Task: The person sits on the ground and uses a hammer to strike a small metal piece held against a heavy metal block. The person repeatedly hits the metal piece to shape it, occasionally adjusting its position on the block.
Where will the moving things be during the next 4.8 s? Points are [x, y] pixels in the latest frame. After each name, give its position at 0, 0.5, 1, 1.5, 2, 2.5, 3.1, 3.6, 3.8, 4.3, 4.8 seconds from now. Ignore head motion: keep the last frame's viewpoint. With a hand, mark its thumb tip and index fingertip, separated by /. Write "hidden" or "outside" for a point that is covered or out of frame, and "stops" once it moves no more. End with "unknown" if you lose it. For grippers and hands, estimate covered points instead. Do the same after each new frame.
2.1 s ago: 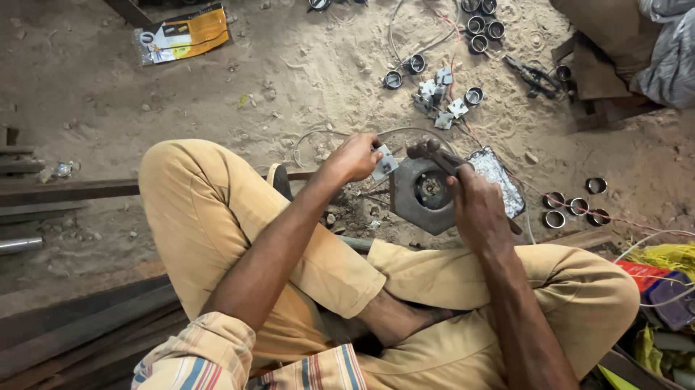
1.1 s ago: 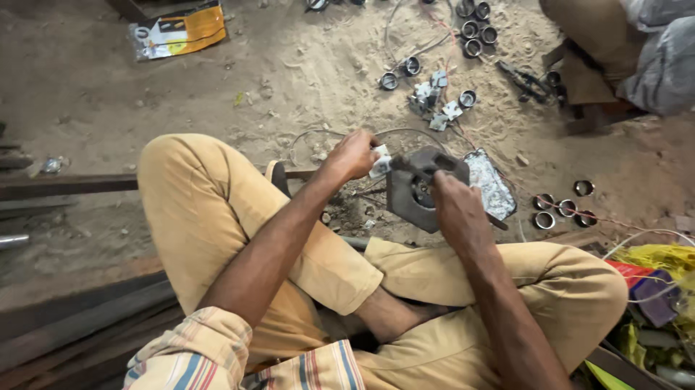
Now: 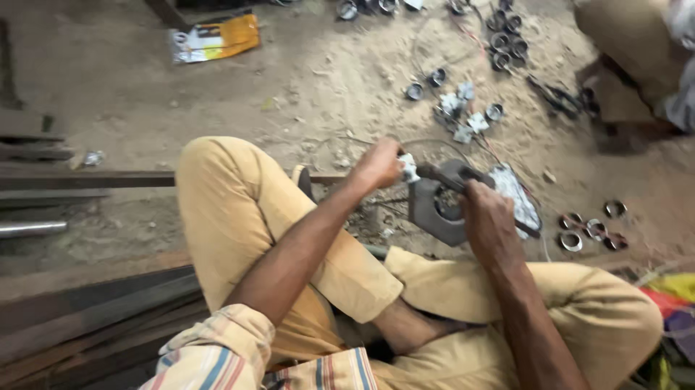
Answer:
metal hammer: [454, 185] [452, 186] [459, 192] [474, 213] [478, 211] [487, 216] [481, 224] [482, 219] [470, 216] [483, 206] [509, 185]
small metal plate with ring: [406, 166] [408, 166] [405, 153] [377, 149] [389, 156] [412, 162] [413, 151] [418, 156] [411, 154] [427, 156] [434, 180]
left hand: [404, 164]/[401, 158] [405, 166]/[399, 161] [405, 147]/[399, 135] [365, 125]/[388, 135] [393, 126]/[392, 137] [415, 131]/[420, 148] [414, 130]/[417, 142] [414, 134]/[418, 151] [417, 138]/[416, 147] [442, 176]/[427, 141] [427, 196]/[445, 165]
right hand: [460, 200]/[465, 199] [456, 199]/[460, 199] [463, 202]/[470, 198] [476, 205]/[509, 186] [480, 197]/[502, 190] [491, 200]/[505, 185] [471, 209]/[475, 193] [468, 220]/[473, 203] [460, 224]/[461, 204] [465, 208]/[472, 198] [504, 186]/[515, 181]

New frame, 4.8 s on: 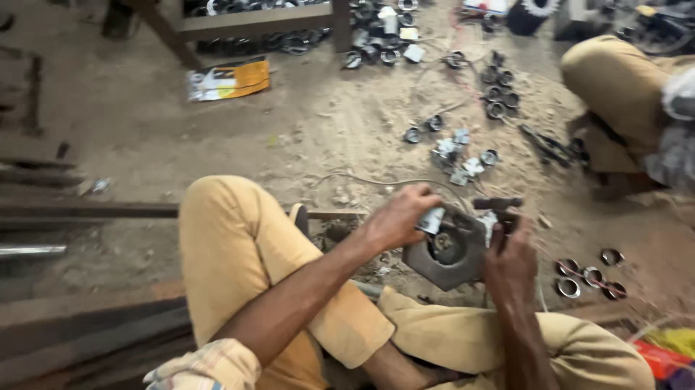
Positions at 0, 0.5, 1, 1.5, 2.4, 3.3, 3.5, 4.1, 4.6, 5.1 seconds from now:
metal hammer: [503, 224] [495, 231] [469, 236] [469, 237] [478, 230] [460, 229] [464, 229] [472, 229] [473, 227] [466, 231]
small metal plate with ring: [430, 218] [428, 223] [425, 219] [426, 222] [405, 191] [407, 199] [408, 197] [415, 205] stops
left hand: [423, 232]/[441, 204] [417, 236]/[423, 202] [404, 205]/[415, 208] [413, 210]/[404, 213] [404, 181]/[396, 178] [408, 201]/[399, 184] [408, 198]/[400, 183] [415, 205]/[409, 196] stops
right hand: [498, 226]/[508, 221] [482, 225]/[493, 208] [460, 235]/[458, 221] [459, 237]/[458, 220] [473, 227]/[474, 211] [456, 230]/[450, 210] [455, 230]/[448, 212] [459, 224]/[463, 220] [469, 226]/[462, 209] [460, 227]/[454, 228]

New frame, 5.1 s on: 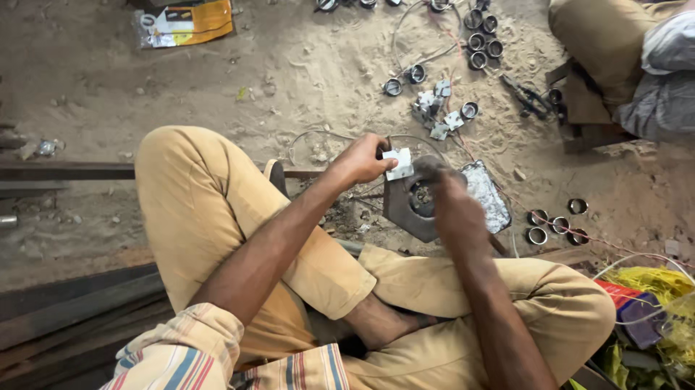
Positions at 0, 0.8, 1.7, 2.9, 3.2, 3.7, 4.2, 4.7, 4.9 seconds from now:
metal hammer: [447, 187] [444, 189] [437, 189] [449, 193] [440, 207] [446, 196] [443, 195] [453, 193] [446, 194]
small metal plate with ring: [396, 161] [396, 160] [390, 160] [401, 172] stops
left hand: [397, 163]/[388, 153] [396, 162]/[387, 156] [394, 162]/[384, 152] [402, 176]/[391, 164] stops
right hand: [442, 184]/[435, 185] [436, 188]/[438, 177] [430, 185]/[433, 181] [440, 194]/[444, 191] [432, 204]/[434, 194] [433, 198]/[433, 189] [436, 197]/[441, 193] stops

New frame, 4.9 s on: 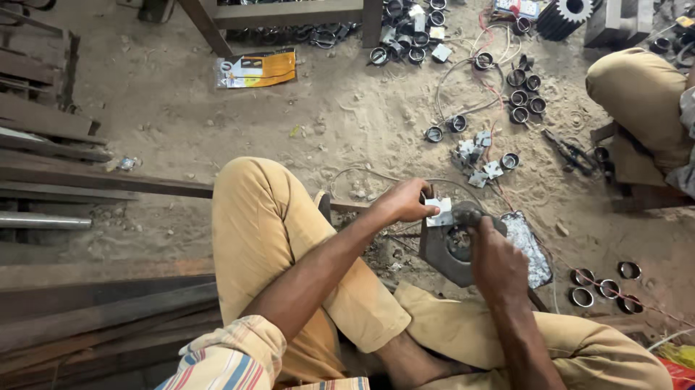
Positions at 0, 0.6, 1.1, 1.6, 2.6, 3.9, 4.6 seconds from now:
metal hammer: [482, 233] [487, 225] [479, 225] [471, 223] [471, 223] [457, 230] [466, 228]
small metal plate with ring: [438, 210] [417, 189] [417, 191] [419, 190] [423, 189] stops
left hand: [435, 212]/[427, 198] [418, 186]/[415, 175] [420, 191]/[415, 179] stops
right hand: [473, 231]/[481, 229] [479, 220]/[486, 218] [471, 219]/[476, 210] [461, 216]/[460, 215] [462, 216]/[461, 219] [445, 229]/[453, 229] [458, 224]/[463, 222]

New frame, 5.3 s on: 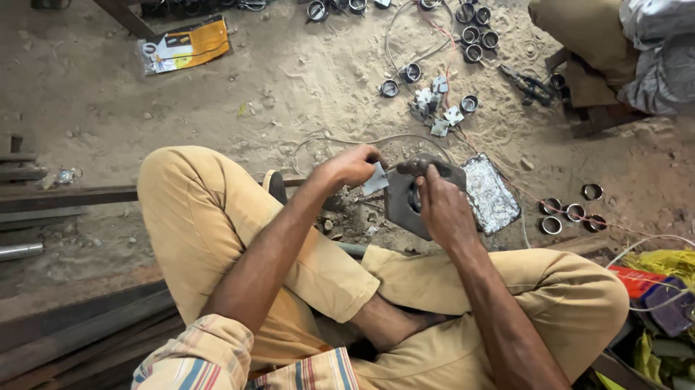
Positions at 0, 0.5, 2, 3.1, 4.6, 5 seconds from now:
metal hammer: [429, 183] [425, 190] [433, 188] [433, 194] [440, 192] [435, 187]
small metal plate with ring: [375, 177] [377, 173] [387, 169] stops
left hand: [369, 170]/[387, 168] [378, 169]/[384, 165] [387, 171]/[392, 153] stops
right hand: [421, 178]/[425, 173] [413, 181]/[417, 180] [422, 184]/[429, 179] [422, 187]/[425, 170] [434, 184]/[435, 174] [432, 181]/[434, 178]

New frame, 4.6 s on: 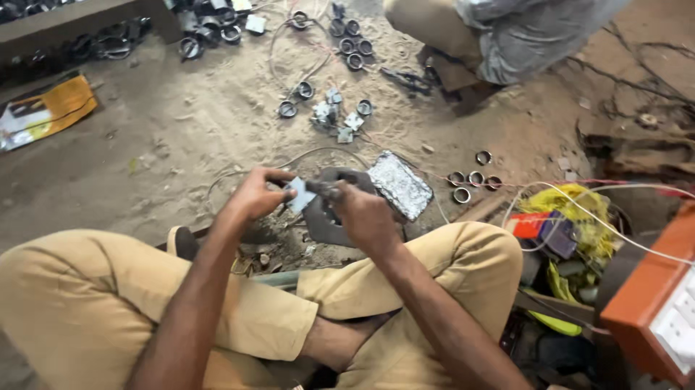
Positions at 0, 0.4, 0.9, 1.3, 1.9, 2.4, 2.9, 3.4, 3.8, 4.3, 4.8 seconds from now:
small metal plate with ring: [298, 193] [296, 191] [300, 203] [302, 205] [301, 208] [301, 205] [300, 204] [297, 204] [293, 196] stops
left hand: [294, 195]/[294, 179] [294, 196]/[294, 179] [297, 205]/[299, 189] [299, 207]/[301, 191] [300, 207]/[302, 190] [299, 206]/[301, 190] [297, 206]/[298, 191] [295, 204]/[296, 191] [291, 197]/[293, 182] [294, 196]/[295, 183] [295, 197]/[289, 185]
right hand: [336, 198]/[335, 188] [334, 196]/[336, 192] [334, 206]/[337, 197] [333, 212]/[332, 198] [329, 214]/[332, 205] [331, 203]/[341, 200] [330, 198]/[334, 193] [329, 204]/[329, 195] [323, 207]/[328, 198] stops

